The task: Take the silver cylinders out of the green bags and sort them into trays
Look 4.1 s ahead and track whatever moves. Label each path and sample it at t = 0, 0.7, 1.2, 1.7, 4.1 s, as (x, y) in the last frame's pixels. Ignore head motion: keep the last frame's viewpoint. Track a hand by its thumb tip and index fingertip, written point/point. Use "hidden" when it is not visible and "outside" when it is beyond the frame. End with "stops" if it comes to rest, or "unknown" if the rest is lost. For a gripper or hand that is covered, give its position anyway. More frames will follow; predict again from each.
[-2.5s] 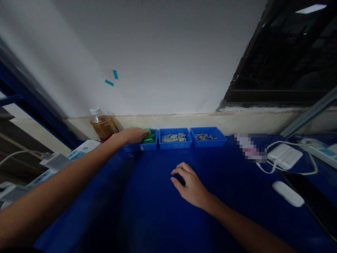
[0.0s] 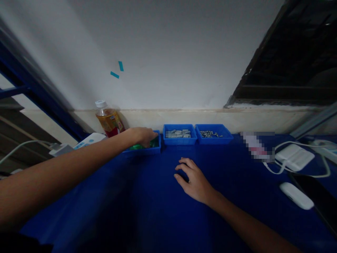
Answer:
bunch of green bags: (146, 143) (146, 142) (150, 140) (141, 128) (159, 164)
left hand: (148, 148)/(156, 140) (146, 145)/(154, 142) (148, 145)/(156, 140) (146, 139)/(150, 121) unknown

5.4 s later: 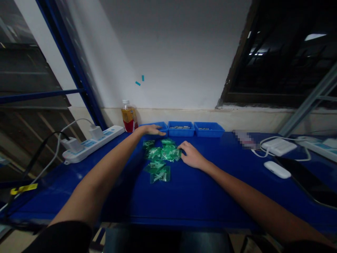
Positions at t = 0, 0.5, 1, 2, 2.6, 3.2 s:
left hand: (165, 135)/(161, 129) (163, 136)/(161, 132) (170, 138)/(169, 135) (151, 134)/(155, 129) (172, 135)/(175, 128) (172, 132)/(174, 129)
right hand: (181, 154)/(176, 152) (181, 154)/(176, 151) (181, 154)/(176, 152) (183, 153)/(176, 151) (193, 143)/(192, 142) (195, 138)/(193, 140)

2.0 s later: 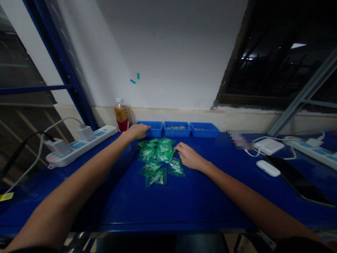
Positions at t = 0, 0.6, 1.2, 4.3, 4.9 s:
blue plastic tray: (177, 129) (177, 129) (177, 129) (171, 141) (169, 139)
batch of silver cylinders: (176, 128) (176, 128) (179, 127) (169, 145) (168, 143)
left hand: (146, 134)/(150, 129) (168, 135)/(171, 128) (169, 132)/(170, 129) (156, 134)/(158, 131) (153, 130)/(155, 126)
right hand: (180, 153)/(173, 152) (189, 143)/(188, 142) (191, 139)/(189, 141) (179, 147)/(185, 137) (175, 133)/(179, 132)

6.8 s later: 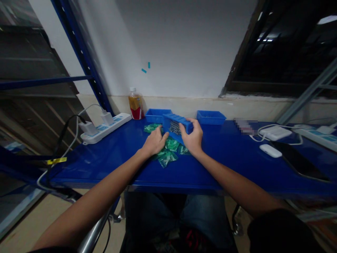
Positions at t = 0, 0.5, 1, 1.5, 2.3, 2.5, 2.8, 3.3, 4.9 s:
blue plastic tray: (176, 126) (171, 124) (173, 123) (174, 122) (193, 108) (189, 113) (183, 117) stops
blue plastic tray: (211, 117) (211, 117) (211, 117) (211, 117) (211, 117) (211, 117) (211, 117) (207, 109) hidden
batch of silver cylinders: (176, 129) (170, 142) (172, 145) stops
left hand: (168, 133)/(162, 127) (164, 136)/(161, 127) (162, 137)/(163, 129) (162, 137)/(165, 131) (181, 127)/(180, 122) (186, 131)/(185, 129) (183, 132)/(183, 127) (160, 119)/(161, 114) (162, 129)/(160, 128)
right hand: (181, 125)/(185, 121) (174, 130)/(179, 123) (178, 130)/(181, 123) (178, 131)/(180, 122) (202, 99)/(204, 101) (197, 103)/(201, 105) (192, 108)/(196, 110) (197, 113)/(202, 112) unknown

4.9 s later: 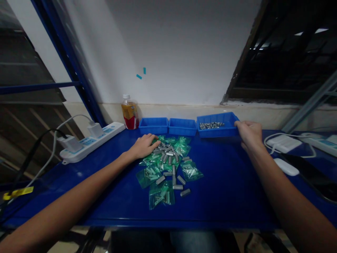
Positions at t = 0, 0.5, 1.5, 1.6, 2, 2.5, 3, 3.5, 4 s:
blue plastic tray: hidden (179, 126) (219, 116) (218, 118) (213, 125) stops
batch of small metal screws: hidden (180, 131) (169, 148) stops
left hand: (160, 142)/(158, 140) (165, 138)/(165, 132) (163, 139)/(164, 139) (160, 136)/(160, 136) (146, 133)/(146, 134) (162, 127)/(161, 125) (171, 128)/(171, 121) (174, 129)/(173, 121) (154, 158)/(156, 141)

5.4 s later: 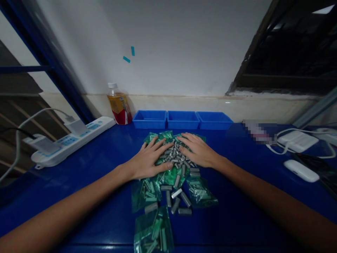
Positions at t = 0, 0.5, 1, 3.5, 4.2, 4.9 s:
right hand: (180, 148)/(177, 138) outside/(126, 223) outside/(136, 214) unknown

